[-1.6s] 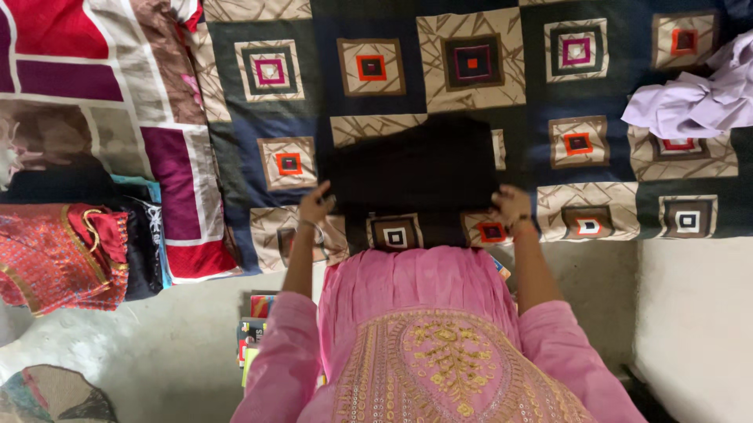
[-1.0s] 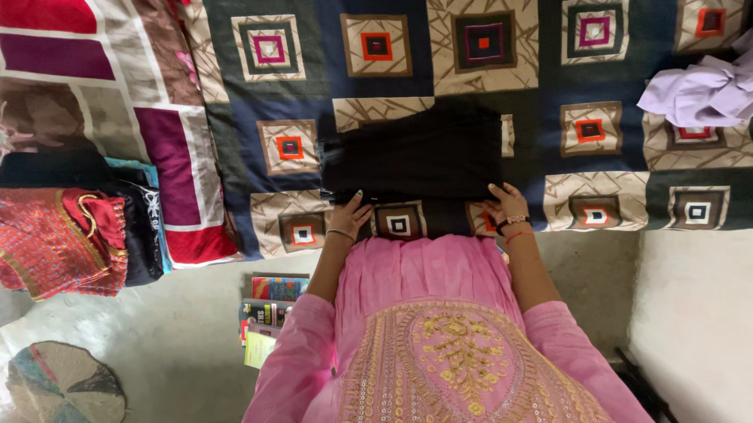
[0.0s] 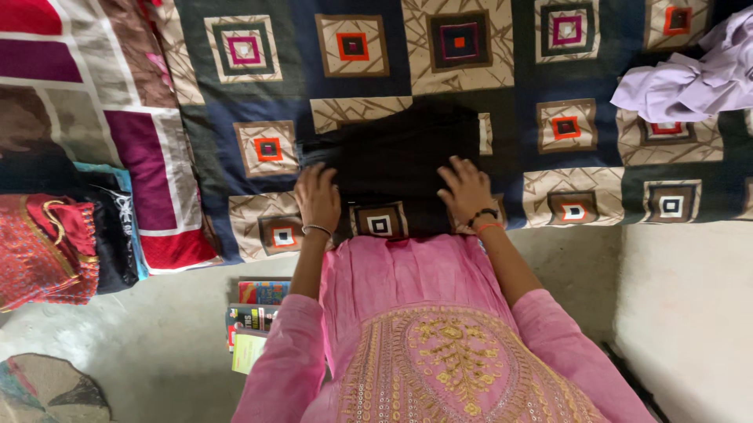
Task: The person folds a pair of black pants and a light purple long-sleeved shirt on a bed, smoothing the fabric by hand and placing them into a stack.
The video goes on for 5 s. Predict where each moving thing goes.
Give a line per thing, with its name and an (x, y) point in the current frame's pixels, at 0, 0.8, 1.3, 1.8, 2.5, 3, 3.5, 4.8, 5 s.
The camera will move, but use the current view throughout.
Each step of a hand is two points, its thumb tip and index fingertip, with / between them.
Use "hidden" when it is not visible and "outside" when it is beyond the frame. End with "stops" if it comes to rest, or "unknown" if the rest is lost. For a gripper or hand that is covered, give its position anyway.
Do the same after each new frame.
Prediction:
black pants: (392, 153) (397, 150) (393, 148) (394, 152) (377, 144) (363, 149) (357, 153) (367, 149) (370, 149)
left hand: (334, 190)/(331, 174) (389, 175)/(396, 166) (375, 173)/(386, 139) (401, 196)/(404, 166) (377, 158)/(373, 140) (331, 167)/(316, 144) (316, 177)/(293, 153) (339, 171)/(333, 181) (341, 170)/(344, 179)
right hand: (444, 191)/(446, 168) (489, 131)/(478, 114) (483, 113)/(478, 107) (464, 161)/(473, 150) (376, 194)/(370, 171) (395, 195)/(391, 179) (407, 179)/(414, 166) (404, 174)/(404, 159) (411, 171)/(406, 151)

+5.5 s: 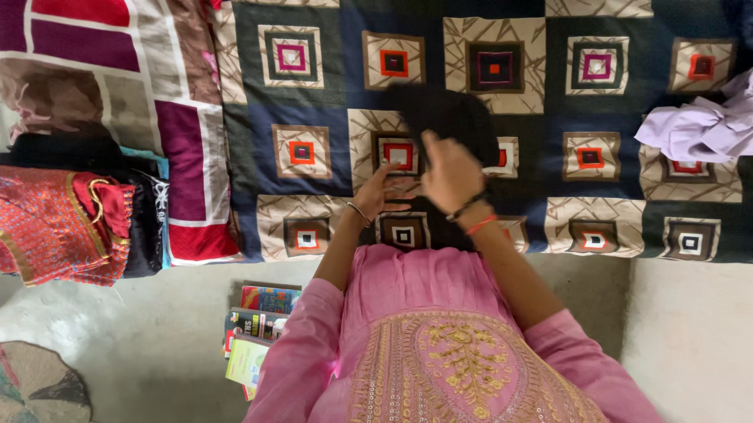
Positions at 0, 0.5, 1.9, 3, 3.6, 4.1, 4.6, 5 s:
black pants: (447, 123) (412, 159) (417, 161) (399, 283) outside outside outside outside
left hand: (387, 167)/(397, 165) (396, 205)/(379, 187) (386, 195)/(367, 164) (361, 281)/(350, 230) (346, 393)/(330, 342) outside/(200, 370) outside outside
right hand: (432, 172)/(430, 136) (443, 184)/(444, 162) (453, 177)/(460, 174) (445, 274)/(448, 239) (441, 371)/(443, 337) (353, 374)/(353, 344) (82, 358)/(71, 315) (87, 303)/(107, 255)

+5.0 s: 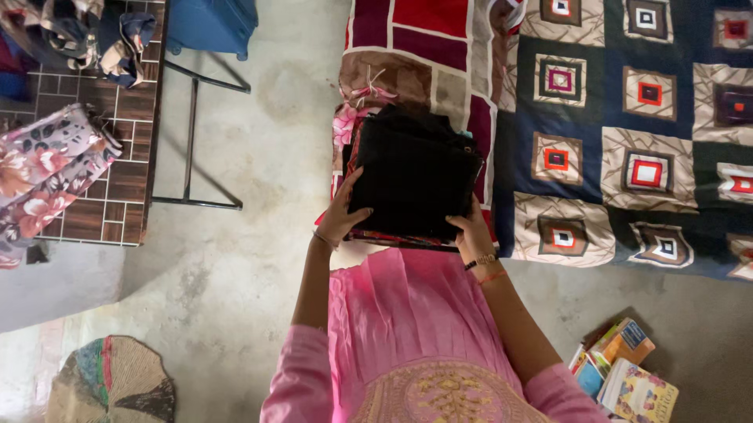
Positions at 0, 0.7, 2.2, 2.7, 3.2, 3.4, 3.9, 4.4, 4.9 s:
black pants: (413, 179) (414, 173) (396, 156) stops
left hand: (371, 211)/(363, 166) (417, 190)/(406, 155) (513, 281)/(516, 246) (619, 302)/(622, 268) (721, 299)/(733, 268) (748, 285)/outside outside outside outside
right hand: (449, 217)/(462, 183) (417, 193)/(426, 163) (512, 282)/(525, 251) (616, 301)/(635, 275) (722, 300)/(748, 275) outside outside outside outside

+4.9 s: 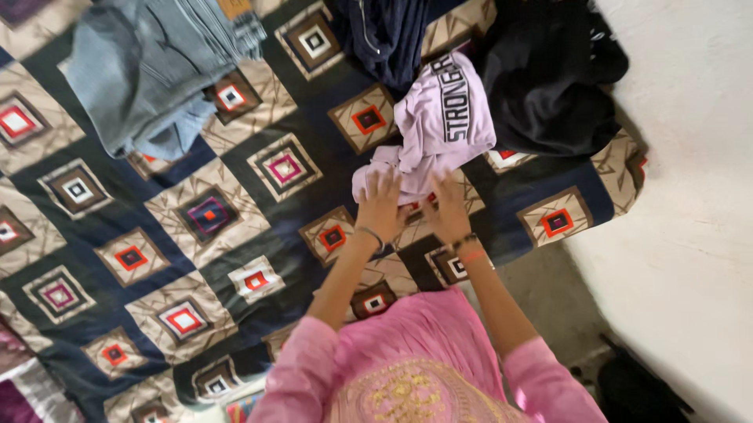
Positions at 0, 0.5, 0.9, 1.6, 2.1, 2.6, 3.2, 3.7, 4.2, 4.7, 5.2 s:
light purple long-sleeved shirt: (433, 127) (427, 135) (363, 202) (283, 318) (287, 300) (293, 286) (258, 286) (215, 292) (217, 288) (203, 305) (209, 283)
left hand: (406, 212)/(397, 173) (409, 204)/(396, 162) (355, 270)/(321, 224) (201, 345)/(209, 341) (244, 353)/(232, 335) (262, 330)/(233, 321) (212, 373)/(205, 362) (179, 387)/(172, 391) (168, 381)/(154, 394) (226, 335)/(205, 325) (218, 346)/(213, 345)
right hand: (422, 200)/(433, 172) (416, 175)/(445, 157) (381, 232)/(377, 215) (331, 324)/(327, 302) (199, 419)/(181, 404) (181, 383)/(171, 370) (125, 310)/(115, 305) (228, 335)/(209, 324) (295, 304)/(286, 293) (113, 297)/(80, 264) (300, 311)/(287, 299)

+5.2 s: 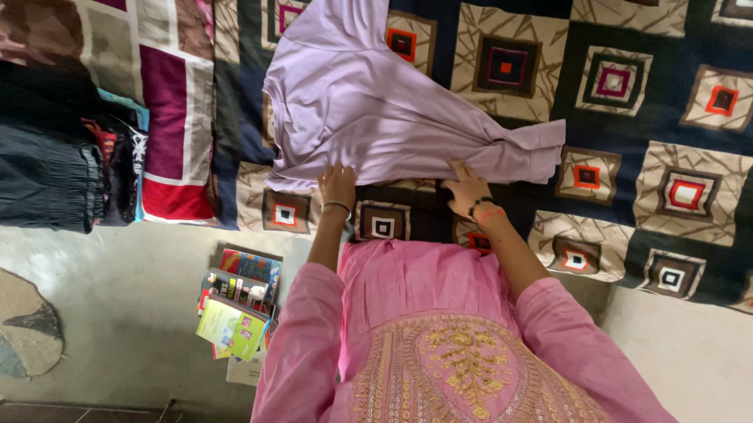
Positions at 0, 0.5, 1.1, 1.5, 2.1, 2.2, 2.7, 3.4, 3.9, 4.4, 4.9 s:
light purple long-sleeved shirt: (382, 118) (384, 122) (394, 136) (392, 147) (373, 156) (370, 149) (360, 151) (365, 156) (375, 145) (383, 150) (397, 136)
left hand: (353, 175)/(350, 171) (345, 173)/(342, 172) (362, 203)/(357, 199) (396, 254)/(397, 207) (310, 284)/(299, 259) (311, 280)/(295, 248) (396, 232)/(397, 219) (397, 246)/(400, 237) (400, 139)/(402, 124) (354, 63)/(360, 59) (337, 45)/(339, 43)
right hand: (452, 205)/(446, 187) (458, 204)/(457, 187) (437, 210)/(424, 196) (398, 252)/(387, 244) (473, 196)/(477, 169) (475, 194)/(469, 167) (487, 205)/(481, 204) (504, 246)/(507, 243) (501, 169)/(507, 160) (495, 135)/(496, 140) (534, 89)/(534, 86)

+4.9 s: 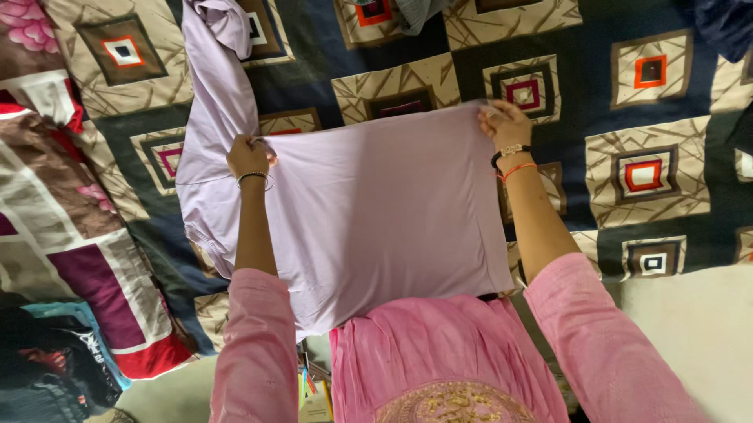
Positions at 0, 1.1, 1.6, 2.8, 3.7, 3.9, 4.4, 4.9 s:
light purple long-sleeved shirt: (353, 217) (350, 235) (347, 249) (412, 286) (389, 309) (381, 291) (376, 278) (373, 269)
left hand: (254, 145)/(257, 140) (394, 349)/(402, 324) (397, 370)/(397, 341) (319, 361)/(311, 348) (308, 371)/(305, 361) (326, 373)/(324, 364) (333, 390)/(324, 379) (328, 385)/(316, 376)
right hand: (494, 108)/(495, 100) (508, 287)/(527, 280) (512, 303)/(523, 287) (385, 376)/(390, 355) (303, 382)/(298, 373) (290, 362)/(279, 356) (275, 333)/(267, 333) (278, 347)/(251, 354)

